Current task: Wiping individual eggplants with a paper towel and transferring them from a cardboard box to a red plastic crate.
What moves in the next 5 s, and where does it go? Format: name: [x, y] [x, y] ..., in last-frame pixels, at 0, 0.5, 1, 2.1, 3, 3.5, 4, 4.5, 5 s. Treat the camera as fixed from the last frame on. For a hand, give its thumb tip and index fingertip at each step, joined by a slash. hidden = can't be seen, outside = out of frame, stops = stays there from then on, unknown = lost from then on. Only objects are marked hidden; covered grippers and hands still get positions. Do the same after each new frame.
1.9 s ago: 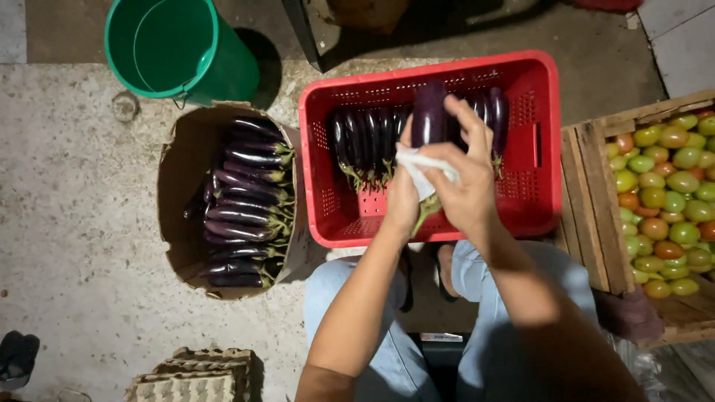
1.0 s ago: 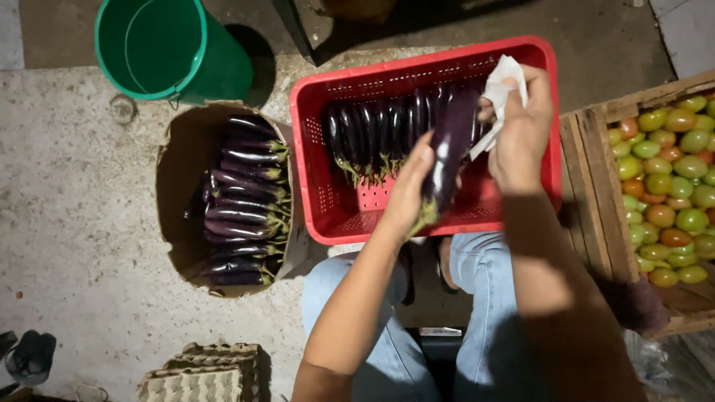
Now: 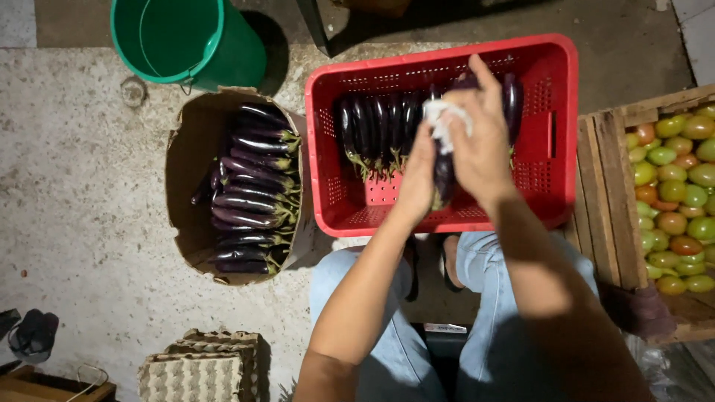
long purple eggplant: [449, 145] [474, 157] [399, 113] [398, 116] [440, 144] [417, 134] [453, 161] [410, 134] [441, 157]
white paper towel: [445, 121] [519, 96] [385, 176] [378, 179] [493, 112] [395, 175] [476, 113] [384, 184] [457, 122]
left hand: [424, 139]/[438, 118] [461, 151]/[471, 127] [381, 135]/[394, 118] [390, 129]/[404, 128] [430, 137]/[436, 117] [412, 135]/[418, 115] [450, 154]/[458, 128] [407, 131]/[411, 106] [453, 160]/[443, 116]
right hand: [451, 115]/[437, 106] [527, 78]/[517, 78] [388, 165]/[381, 158] [389, 168]/[365, 156] [515, 87]/[497, 82] [405, 147]/[380, 141] [481, 90]/[469, 86] [397, 163]/[373, 146] [462, 101]/[447, 100]

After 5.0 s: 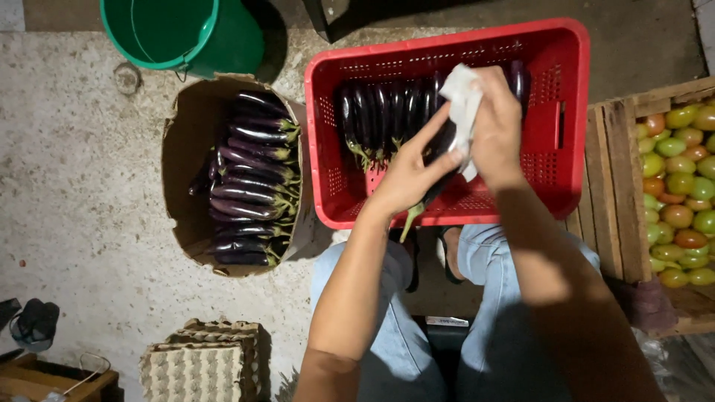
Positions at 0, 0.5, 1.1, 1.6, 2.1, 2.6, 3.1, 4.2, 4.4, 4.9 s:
long purple eggplant: [445, 147] [415, 130] [440, 151] [414, 129] [428, 129] [461, 130] [445, 139] [433, 128] [448, 147] [434, 128]
white paper towel: [463, 109] [483, 111] [453, 112] [437, 133] [422, 140] [503, 101] [469, 110] [425, 141] [456, 126] [457, 125]
left hand: [458, 150]/[448, 104] [396, 111]/[406, 92] [451, 142]/[439, 102] [401, 113]/[415, 103] [411, 128]/[411, 93] [471, 153]/[453, 90] [461, 147]/[447, 90] [396, 113]/[421, 93] [438, 127]/[452, 101] [408, 114]/[442, 122]
right hand: [468, 88]/[453, 86] [511, 83]/[491, 69] [465, 94]/[444, 73] [460, 111]/[451, 87] [430, 111]/[415, 80] [501, 72]/[496, 56] [487, 68]/[459, 70] [426, 104]/[411, 73] [468, 78]/[449, 71] [482, 75]/[453, 56]

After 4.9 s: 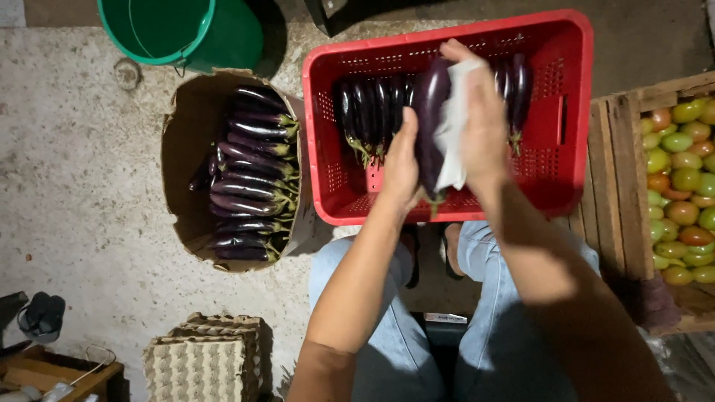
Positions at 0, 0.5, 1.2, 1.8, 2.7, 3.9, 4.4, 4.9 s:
long purple eggplant: [432, 125] [390, 111] [372, 119] [422, 132] [385, 125] [410, 130] [398, 128] [430, 95]
white paper towel: [455, 123] [406, 118] [391, 122] [417, 110] [393, 144] [427, 112] [424, 125] [409, 108]
left hand: [406, 111]/[441, 119] [387, 109]/[370, 78] [349, 104]/[366, 96] [412, 112]/[408, 81] [363, 104]/[375, 102] [398, 110]/[397, 90] [375, 106]/[411, 106] [411, 114]/[385, 76]
right hand: [480, 72]/[451, 52] [415, 111]/[397, 103] [407, 123]/[410, 126] [436, 99]/[431, 87] [408, 140]/[388, 120] [439, 105]/[433, 100] [416, 109]/[418, 89] [431, 91]/[426, 76]

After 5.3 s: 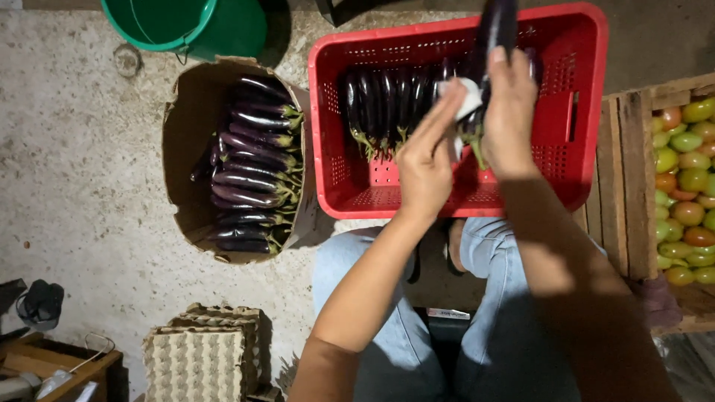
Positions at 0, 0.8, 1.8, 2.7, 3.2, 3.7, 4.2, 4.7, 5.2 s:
long purple eggplant: [489, 61] [409, 119] [414, 109] [387, 96] [386, 93] [387, 92] [382, 79] stops
white paper towel: [464, 103] [376, 102] [292, 120] [317, 111] [318, 108] [327, 103] [352, 100] [390, 85] [399, 82]
left hand: [438, 131]/[447, 91] [375, 96]/[363, 72] [269, 114]/[259, 108] [294, 105]/[291, 94] [298, 102]/[293, 91] [307, 99]/[303, 92] [334, 100]/[328, 98] [372, 86]/[368, 82] [386, 86]/[375, 79]
right hand: [498, 53]/[484, 56] [418, 109]/[405, 84] [404, 113]/[422, 106] [383, 108]/[402, 78] [385, 107]/[398, 85] [384, 107]/[399, 76] [406, 73]/[395, 73] [391, 84]/[393, 72] [379, 85]/[393, 85]

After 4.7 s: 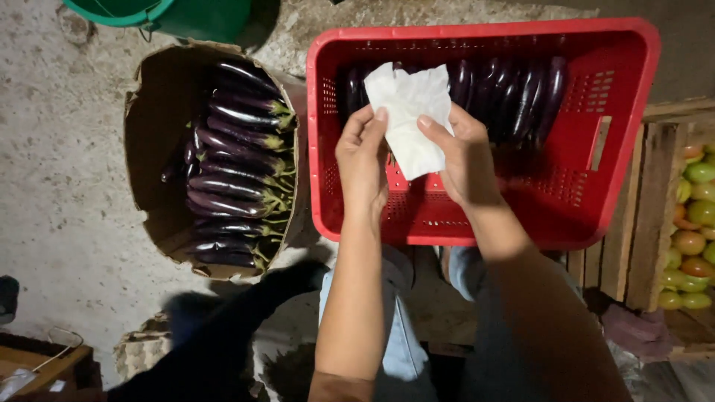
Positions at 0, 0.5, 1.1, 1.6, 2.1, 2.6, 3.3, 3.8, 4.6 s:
white paper towel: [410, 114] [420, 107] [458, 81] [441, 88] [445, 92] [451, 106] [445, 111] [475, 109] [516, 93]
left hand: [388, 113]/[383, 105] [404, 111]/[389, 98] [354, 105]/[369, 102] [384, 104]/[392, 96] [426, 101]/[429, 82] [425, 110]/[430, 102] [418, 118]/[405, 95] [461, 121]/[453, 104] [509, 104]/[502, 91]
right hand: [414, 117]/[415, 99] [396, 110]/[411, 109] [438, 84]/[453, 82] [428, 99]/[431, 94] [433, 100]/[432, 89] [445, 92]/[451, 82] [486, 83]/[479, 113] [491, 86]/[454, 78] [527, 66]/[528, 82]

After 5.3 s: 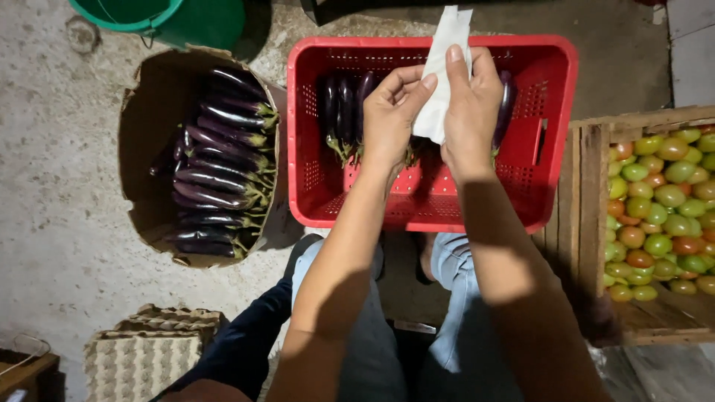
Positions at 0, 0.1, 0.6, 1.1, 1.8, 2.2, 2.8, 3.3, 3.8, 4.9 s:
white paper towel: [442, 76] [441, 76] [443, 74] [443, 75] [443, 75] [444, 76] [463, 73] [457, 74] [448, 77] [445, 77]
left hand: [434, 81]/[432, 73] [433, 81]/[431, 73] [435, 80]/[433, 72] [435, 80]/[433, 72] [436, 79]/[433, 72] [431, 75]/[429, 65] [255, 122]/[247, 123] [271, 156]/[272, 136] [261, 180]/[263, 157] [268, 183]/[277, 165]
right hand: [456, 49]/[448, 63] [454, 49]/[446, 64] [456, 49]/[446, 61] [455, 49]/[446, 61] [457, 49]/[447, 63] [451, 50]/[446, 53] [479, 45]/[466, 32] [468, 46]/[457, 32] [457, 50]/[452, 28] [452, 50]/[445, 31]

